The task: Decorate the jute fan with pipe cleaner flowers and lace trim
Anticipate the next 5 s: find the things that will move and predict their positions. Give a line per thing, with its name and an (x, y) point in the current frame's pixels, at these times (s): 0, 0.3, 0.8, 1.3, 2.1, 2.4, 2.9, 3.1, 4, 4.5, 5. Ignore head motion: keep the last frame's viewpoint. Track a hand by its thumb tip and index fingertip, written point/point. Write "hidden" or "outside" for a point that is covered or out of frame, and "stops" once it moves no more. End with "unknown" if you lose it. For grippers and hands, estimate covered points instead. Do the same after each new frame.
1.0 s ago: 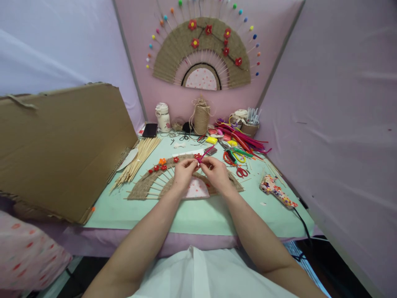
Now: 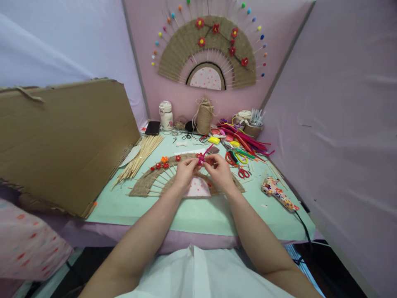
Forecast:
left hand: (201, 158)/(200, 159) (204, 160)/(204, 161) (203, 159)/(202, 160) (205, 162)/(203, 160) (206, 164)/(205, 160) (205, 165)/(203, 161) (204, 166)/(201, 161) (205, 164)/(203, 160) (203, 160)/(202, 158) (196, 155)/(192, 152) (196, 156)/(192, 152)
right hand: (205, 162)/(205, 160) (204, 162)/(204, 162) (206, 159)/(205, 160) (208, 157)/(209, 161) (207, 161)/(208, 160) (206, 162)/(206, 160) (207, 162)/(207, 160) (207, 160)/(208, 161) (210, 156)/(209, 161) (251, 170)/(249, 171) (247, 177)/(247, 174)

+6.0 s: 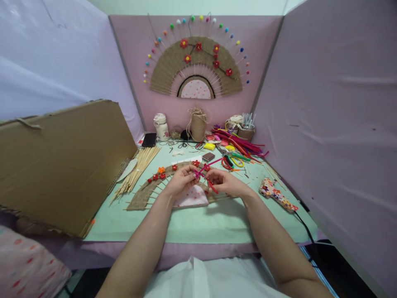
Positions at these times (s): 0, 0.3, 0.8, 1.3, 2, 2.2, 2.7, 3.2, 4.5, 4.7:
small red-handled scissors: (210, 183) (209, 185) (210, 191) (208, 184) (207, 182) (208, 186) (209, 188) (209, 190) (208, 183) (208, 183)
left hand: (198, 174)/(196, 171) (199, 177)/(198, 173) (200, 183)/(200, 179) (198, 175)/(198, 171) (199, 175)/(195, 172) (201, 178)/(196, 175) (201, 180)/(198, 177) (202, 182)/(199, 179) (202, 174)/(200, 171) (203, 174)/(201, 172)
right hand: (209, 189)/(206, 180) (208, 192)/(207, 184) (209, 199)/(210, 192) (209, 189)/(210, 186) (207, 188)/(207, 184) (204, 193)/(209, 187) (205, 197)/(211, 190) (202, 201)/(211, 193) (202, 186)/(206, 179) (202, 186)/(206, 182)

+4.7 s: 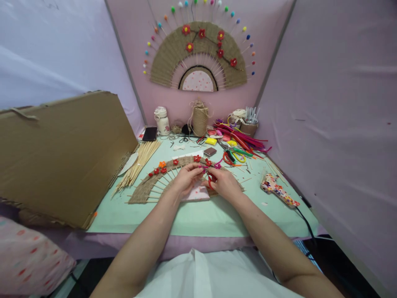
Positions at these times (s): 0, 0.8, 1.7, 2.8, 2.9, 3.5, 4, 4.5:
magenta pipe cleaner flower: (205, 170) (206, 168) (202, 175) (205, 172) (205, 171) (202, 167) (193, 169) (195, 167)
small red-handled scissors: (210, 178) (210, 178) (217, 162) (209, 167) (209, 167) (207, 167) (239, 167) (240, 168)
left hand: (205, 169)/(202, 167) (206, 169)/(203, 166) (206, 168)/(204, 169) (212, 177)/(212, 176) (210, 175)/(211, 176) (208, 168)/(207, 167) (189, 161)/(195, 158) (195, 163)/(196, 157)
right hand: (203, 180)/(208, 177) (202, 180)/(209, 181) (208, 161)/(215, 160) (205, 178)/(207, 171) (206, 179)/(205, 170) (206, 169)/(202, 162) (235, 159)/(236, 156) (198, 165)/(194, 167)

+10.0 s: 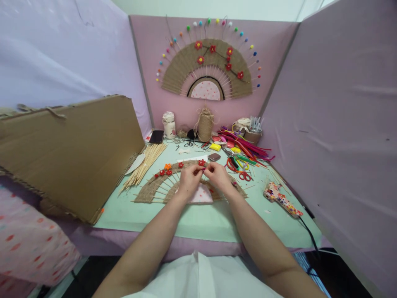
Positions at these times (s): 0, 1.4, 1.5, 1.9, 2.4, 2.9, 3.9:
right hand: (206, 170)/(207, 173) (203, 169)/(199, 168) (203, 169)/(200, 168) (204, 170)/(200, 168) (207, 167)/(202, 164) (205, 166)/(203, 168) (205, 168)/(203, 169)

